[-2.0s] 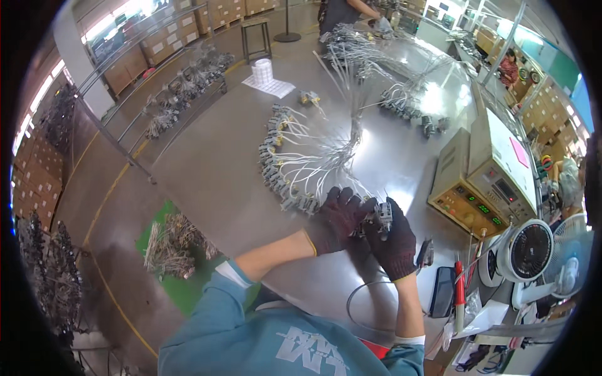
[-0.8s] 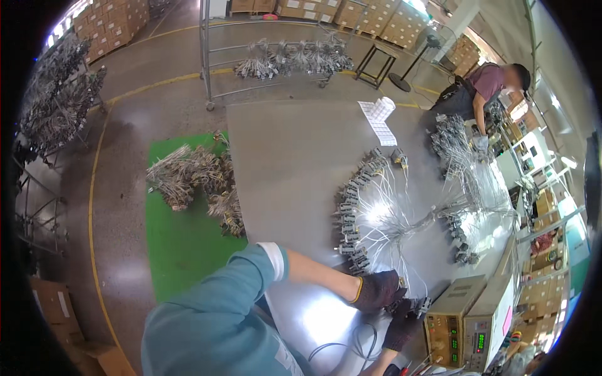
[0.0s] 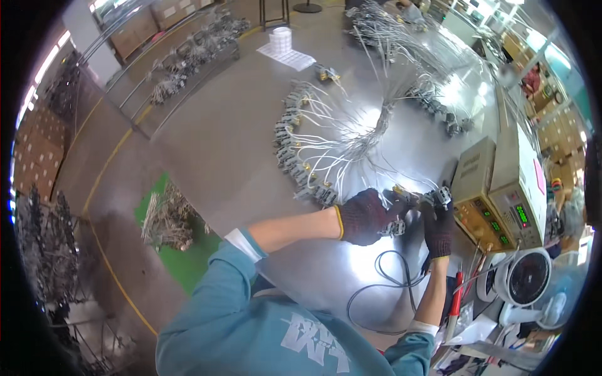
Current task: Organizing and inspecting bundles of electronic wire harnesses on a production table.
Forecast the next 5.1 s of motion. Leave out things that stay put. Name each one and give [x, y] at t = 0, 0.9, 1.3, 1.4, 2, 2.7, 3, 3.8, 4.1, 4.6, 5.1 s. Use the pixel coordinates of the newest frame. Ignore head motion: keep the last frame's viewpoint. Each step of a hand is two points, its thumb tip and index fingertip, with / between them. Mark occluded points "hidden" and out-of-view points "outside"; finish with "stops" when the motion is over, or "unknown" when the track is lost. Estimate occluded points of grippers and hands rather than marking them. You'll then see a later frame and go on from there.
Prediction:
bundle of white wires with grey switch connectors: [343, 152] [347, 157] [347, 160] [347, 158] [348, 162] [346, 168] [348, 166] [347, 163] [347, 163] [344, 166] [342, 171]
left hand: [382, 230]/[410, 200] [376, 250]/[380, 215] [384, 246]/[394, 214] [386, 249]/[400, 218] [391, 247]/[390, 226] [391, 247]/[394, 219] [388, 252]/[395, 227] [387, 246]/[393, 228] [385, 256]/[399, 227] [382, 254]/[407, 222] [383, 251]/[407, 223]
right hand: [428, 206]/[435, 196] [383, 262]/[404, 237] [403, 248]/[419, 233] [419, 238]/[432, 222] [425, 241]/[434, 215] [447, 240]/[448, 221] [456, 226]/[451, 202] [427, 231]/[426, 217] [419, 238]/[421, 224] [438, 249]/[450, 234] [421, 257]/[433, 248]

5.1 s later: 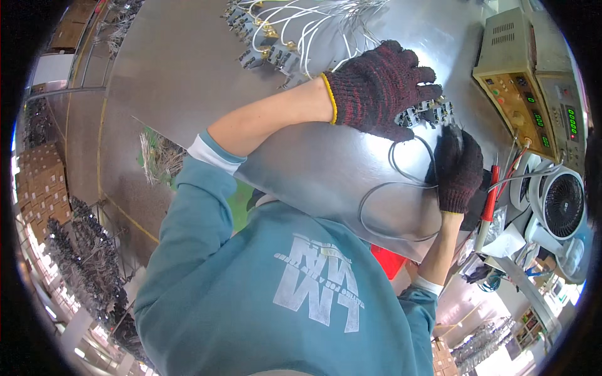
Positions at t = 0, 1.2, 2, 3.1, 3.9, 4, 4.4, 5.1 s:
bundle of white wires with grey switch connectors: [325, 26] [322, 29] [324, 29] [330, 24] [333, 21] [332, 23] [338, 15] [338, 15]
black test probe with cable: [455, 143] [439, 122] [445, 143] [448, 114] [440, 99] [435, 101] [479, 92] [463, 79]
left hand: [403, 128]/[431, 89] [403, 124]/[433, 91] [405, 124]/[433, 90] [422, 120]/[456, 68] [414, 68]/[412, 62] [413, 66]/[412, 62] [417, 62]/[417, 58] [411, 57]/[414, 53]
right hand: [452, 138]/[465, 127] [454, 132]/[458, 117] [452, 141]/[457, 124] [445, 132]/[445, 111] [446, 109]/[448, 92] [443, 110]/[444, 93] [456, 109]/[459, 91] [450, 106]/[446, 87]

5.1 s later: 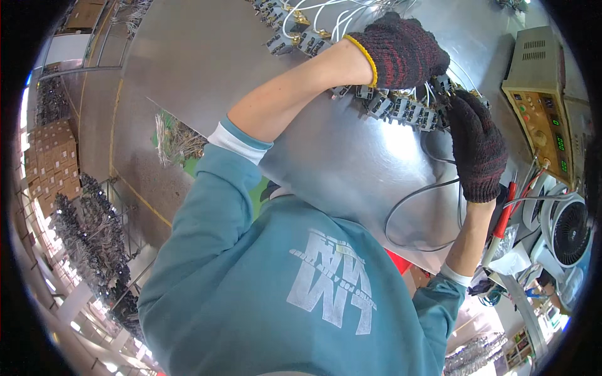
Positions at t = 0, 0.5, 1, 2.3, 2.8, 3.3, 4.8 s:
bundle of white wires with grey switch connectors: [356, 19] [350, 21] [348, 26] [352, 33] outside [344, 18] [348, 33]
black test probe with cable: [459, 108] [451, 133] [452, 133] [426, 134] [405, 136] [402, 131] [465, 130]
left hand: [425, 67]/[428, 62] [423, 74]/[425, 68] [423, 73]/[423, 66] [426, 76]/[420, 63] [396, 51]/[399, 36] outside [414, 147]/[441, 93]
right hand: [458, 118]/[456, 100] [450, 143]/[453, 125] [447, 146]/[448, 128] [427, 141]/[432, 124] [395, 149]/[400, 132] [391, 153]/[395, 126] [457, 127]/[463, 115]

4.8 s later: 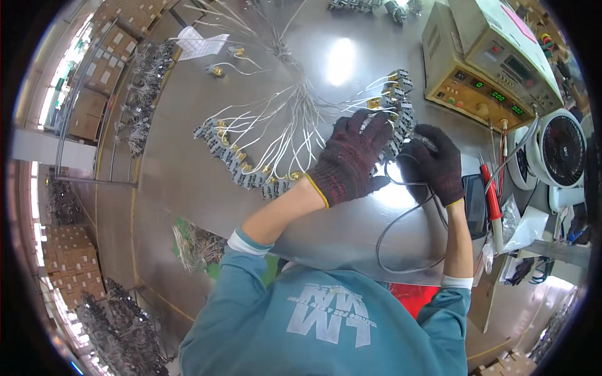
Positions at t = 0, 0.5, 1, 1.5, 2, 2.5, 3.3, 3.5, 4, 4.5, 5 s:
black test probe with cable: [425, 143] [424, 140] [422, 140] [423, 137] [427, 147] [431, 156] [400, 168] [402, 169] [410, 168] [400, 169] [405, 170]
left hand: [387, 179]/[387, 125] [381, 166]/[379, 127] [382, 161]/[382, 124] [383, 163]/[384, 124] [384, 163]/[385, 123] [385, 164]/[386, 123] [384, 166]/[385, 122] [383, 167]/[385, 122] [384, 172]/[384, 121] [378, 170]/[383, 121] [378, 164]/[382, 121]
right hand: [417, 144]/[418, 132] [419, 145]/[417, 127] [420, 143]/[416, 127] [420, 138]/[416, 125] [420, 150]/[417, 132] [418, 159]/[419, 142] [396, 171]/[395, 155] [397, 171]/[394, 155] [402, 169]/[401, 154] [397, 170]/[392, 155] [396, 173]/[396, 158]

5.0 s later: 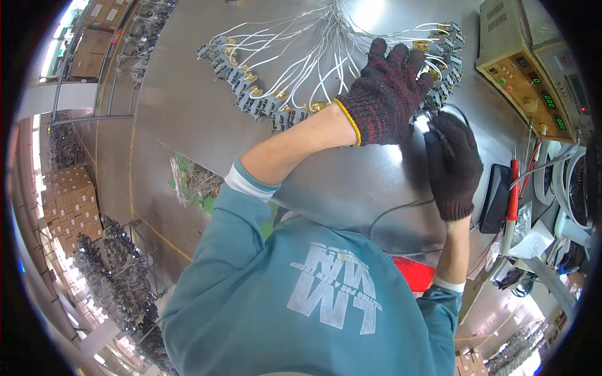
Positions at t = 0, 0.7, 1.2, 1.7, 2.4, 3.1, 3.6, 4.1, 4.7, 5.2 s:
bundle of white wires with grey switch connectors: [331, 53] [329, 53] [334, 38] [334, 39] [338, 41] [337, 43] [340, 42] [340, 43] [330, 39] [347, 34]
black test probe with cable: [442, 139] [418, 134] [423, 131] [456, 141] [445, 126] [427, 120] [418, 124] [428, 155] [415, 143] [434, 132]
left hand: [410, 123]/[425, 75] [411, 125]/[432, 76] [337, 129]/[386, 95] [368, 126]/[407, 80] [390, 125]/[414, 75] [389, 125]/[412, 76] [386, 123]/[413, 75] [389, 124]/[416, 73] [380, 127]/[420, 76] [351, 124]/[400, 63]
right hand: [431, 138]/[435, 122] [413, 143]/[414, 122] [417, 140]/[417, 121] [443, 133]/[447, 118] [444, 130]/[444, 111] [426, 127]/[423, 109] [414, 137]/[412, 114] [423, 153]/[424, 135] [415, 152]/[412, 134] [435, 138]/[432, 122]

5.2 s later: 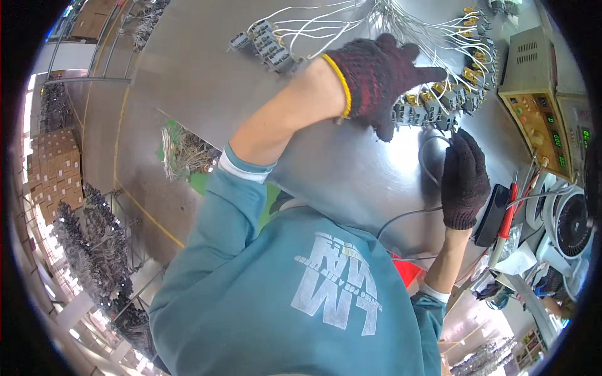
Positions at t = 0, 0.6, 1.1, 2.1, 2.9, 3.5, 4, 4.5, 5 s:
bundle of white wires with grey switch connectors: [395, 33] [401, 50] [398, 50] [400, 55] [397, 57] [424, 48] [417, 37] [416, 45] [417, 51]
black test probe with cable: [455, 146] [468, 156] [472, 162] [440, 159] [436, 171] [437, 151] [468, 144] [462, 142] [465, 160]
left hand: [379, 123]/[440, 74] [424, 151]/[447, 99] [424, 152]/[447, 96] [417, 152]/[451, 95] [421, 130]/[455, 96] [382, 121]/[425, 85] [401, 125]/[442, 95] [415, 135]/[454, 102] [416, 139]/[459, 99]
right hand: [454, 151]/[456, 136] [463, 151]/[469, 135] [466, 157]/[470, 141] [437, 161]/[444, 142] [427, 170]/[434, 153] [433, 159]/[436, 140] [463, 140]/[468, 123] [460, 143]/[464, 125] [457, 154]/[464, 136]

